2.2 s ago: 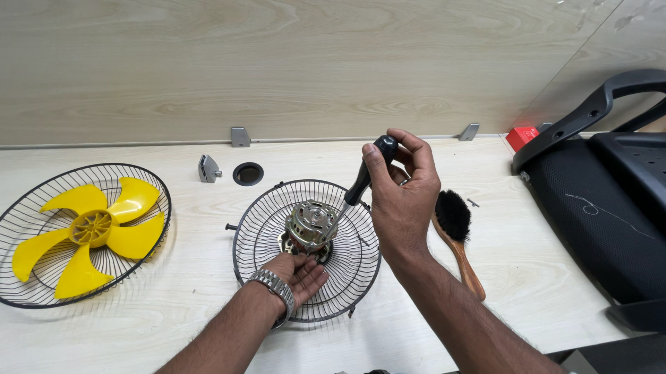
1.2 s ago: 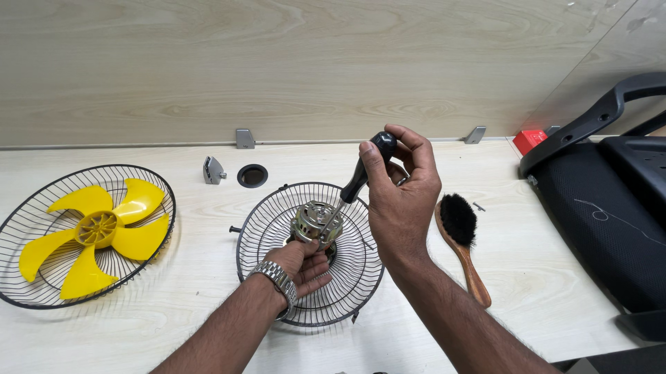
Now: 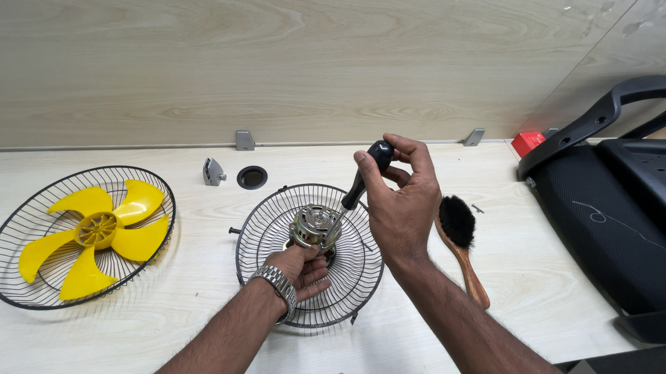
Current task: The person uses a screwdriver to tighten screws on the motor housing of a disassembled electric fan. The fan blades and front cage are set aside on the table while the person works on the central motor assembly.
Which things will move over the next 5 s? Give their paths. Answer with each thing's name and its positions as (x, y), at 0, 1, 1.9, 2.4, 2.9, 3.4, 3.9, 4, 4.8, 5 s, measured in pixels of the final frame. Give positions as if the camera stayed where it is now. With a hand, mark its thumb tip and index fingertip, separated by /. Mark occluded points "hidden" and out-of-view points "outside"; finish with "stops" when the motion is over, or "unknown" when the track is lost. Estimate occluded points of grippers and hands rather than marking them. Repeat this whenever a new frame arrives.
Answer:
black-handled screwdriver: (355, 192) (352, 193) (355, 196) (383, 193) (339, 237) (361, 247) (362, 249) (363, 246) (431, 242) (446, 251)
small silver screw: hidden hidden hidden hidden hidden hidden hidden hidden (386, 221) (402, 222)
left hand: (314, 248)/(321, 255) (315, 248)/(321, 257) (315, 250)/(320, 257) (314, 249)/(320, 257) (307, 253)/(316, 255) (309, 254)/(314, 256) (310, 254)/(315, 255) (308, 255)/(314, 257) (378, 224)/(380, 229) (392, 210)/(390, 214)
right hand: (364, 157)/(381, 141) (378, 142)/(364, 133) (363, 162)/(369, 143) (398, 151)/(419, 129) (330, 250)/(330, 243) (330, 245)/(328, 243) (330, 247)/(328, 236) (331, 244)/(331, 233) (400, 216)/(400, 220) (417, 218)/(416, 225)

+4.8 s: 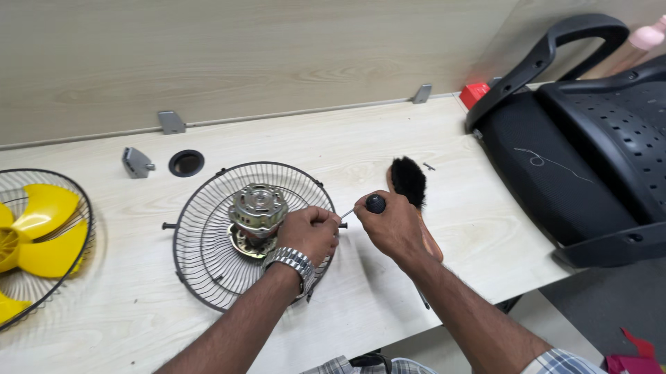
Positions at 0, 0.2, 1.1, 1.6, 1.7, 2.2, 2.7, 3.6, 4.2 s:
black-handled screwdriver: (389, 237) (408, 244) (409, 248) (403, 221) (401, 219) (393, 232) (392, 256) stops
metal fan motor: (257, 212) (257, 212) (257, 212) (257, 212) (257, 212) (257, 212) (259, 239) (262, 253) (258, 245)
small silver screw: (347, 214) (365, 213) (370, 226) (371, 229) (372, 229) (370, 239) stops
left hand: (334, 220)/(338, 225) (351, 203)/(350, 208) (367, 224)/(366, 226) (369, 225)/(366, 225) (370, 225)/(366, 223) (350, 226)/(348, 214) (254, 237)/(233, 206) (234, 241)/(242, 256) (239, 223)/(248, 240)
right hand: (359, 209)/(360, 213) (379, 210)/(379, 216) (385, 221)/(392, 227) (386, 225)/(396, 204) (388, 226)/(397, 197) (384, 237)/(396, 201) (334, 227)/(336, 204) (259, 265)/(278, 248) (262, 261)/(272, 264)

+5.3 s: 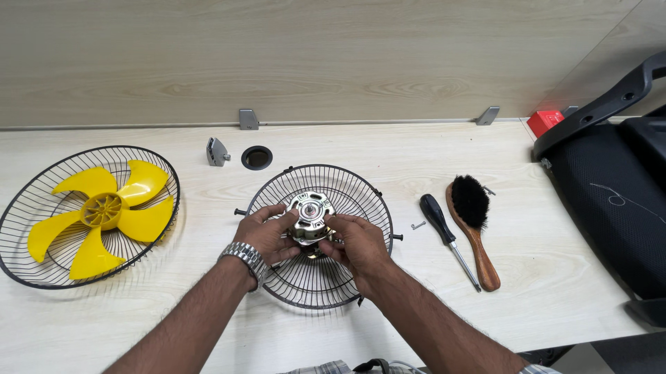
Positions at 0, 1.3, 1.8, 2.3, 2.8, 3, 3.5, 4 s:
black-handled screwdriver: (448, 239) (405, 175) (322, 165) (312, 169) stops
left hand: (295, 214)/(284, 211) (301, 208)/(296, 216) (299, 206)/(295, 216) (299, 238)/(310, 239) (322, 238)/(315, 240) (320, 243)/(314, 243) (286, 247)/(285, 235) (316, 241)/(305, 240)
right hand: (332, 222)/(331, 222) (409, 167)/(449, 109) (325, 155)/(342, 92) (316, 161)/(326, 101) (316, 160)/(328, 98) (320, 159)/(332, 96) (318, 160)/(327, 98) (318, 160)/(326, 98)

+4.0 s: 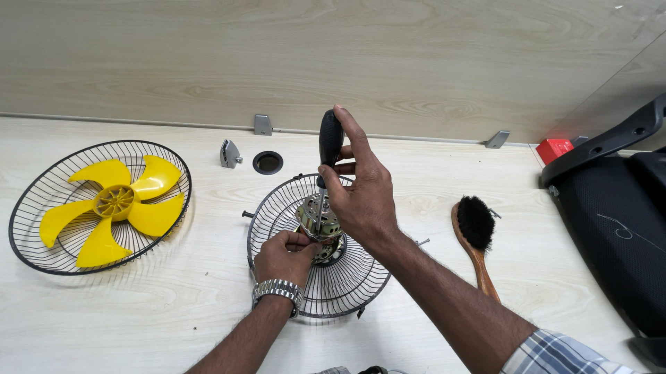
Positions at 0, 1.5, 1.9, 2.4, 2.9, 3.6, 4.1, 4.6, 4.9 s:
black-handled screwdriver: (325, 175) (333, 178) (345, 181) (347, 183) (350, 186) (377, 209) (369, 204) stops
left hand: (318, 248)/(307, 247) (316, 251)/(307, 249) (312, 250)/(307, 248) (311, 249)/(309, 241) (300, 241)/(309, 243) (396, 186)/(410, 164) (377, 186)/(387, 165) (380, 187)/(385, 166) (383, 184)/(391, 158)
right hand: (328, 169)/(342, 110) (327, 146)/(340, 120) (351, 149)/(362, 124) (354, 151)/(364, 128) (361, 156)/(371, 129) (406, 188)/(415, 163) (389, 174)/(395, 156) (388, 171)/(394, 154) (390, 169)/(395, 147)

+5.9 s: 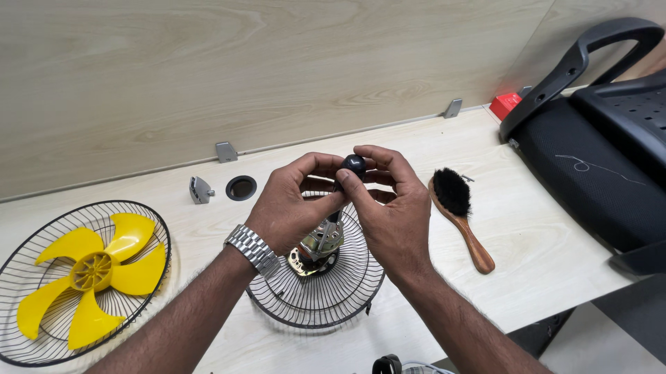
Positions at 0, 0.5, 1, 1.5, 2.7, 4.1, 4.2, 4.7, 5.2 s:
right hand: (348, 179)/(358, 153) (352, 177)/(354, 155) (353, 178)/(355, 151) (354, 174)/(354, 151) (337, 175)/(336, 157) (337, 175)/(336, 154) (339, 173)/(337, 152) (338, 175)/(346, 144) (342, 177)/(347, 147)

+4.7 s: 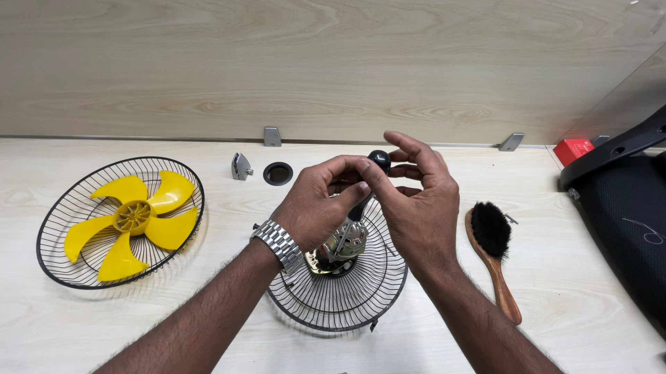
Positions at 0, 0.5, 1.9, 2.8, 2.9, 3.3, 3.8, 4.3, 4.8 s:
left hand: (365, 186)/(372, 169) (370, 197)/(375, 177) (367, 194)/(378, 175) (370, 196)/(376, 176) (370, 194)/(379, 168) (372, 198)/(378, 179) (367, 194)/(375, 175) stops
right hand: (369, 170)/(384, 142) (373, 173)/(385, 145) (387, 180)/(407, 138) (375, 179)/(381, 157) (381, 180)/(387, 152) (377, 180)/(386, 159) (376, 180)/(384, 158) (377, 178)/(375, 151) (382, 176)/(390, 147)

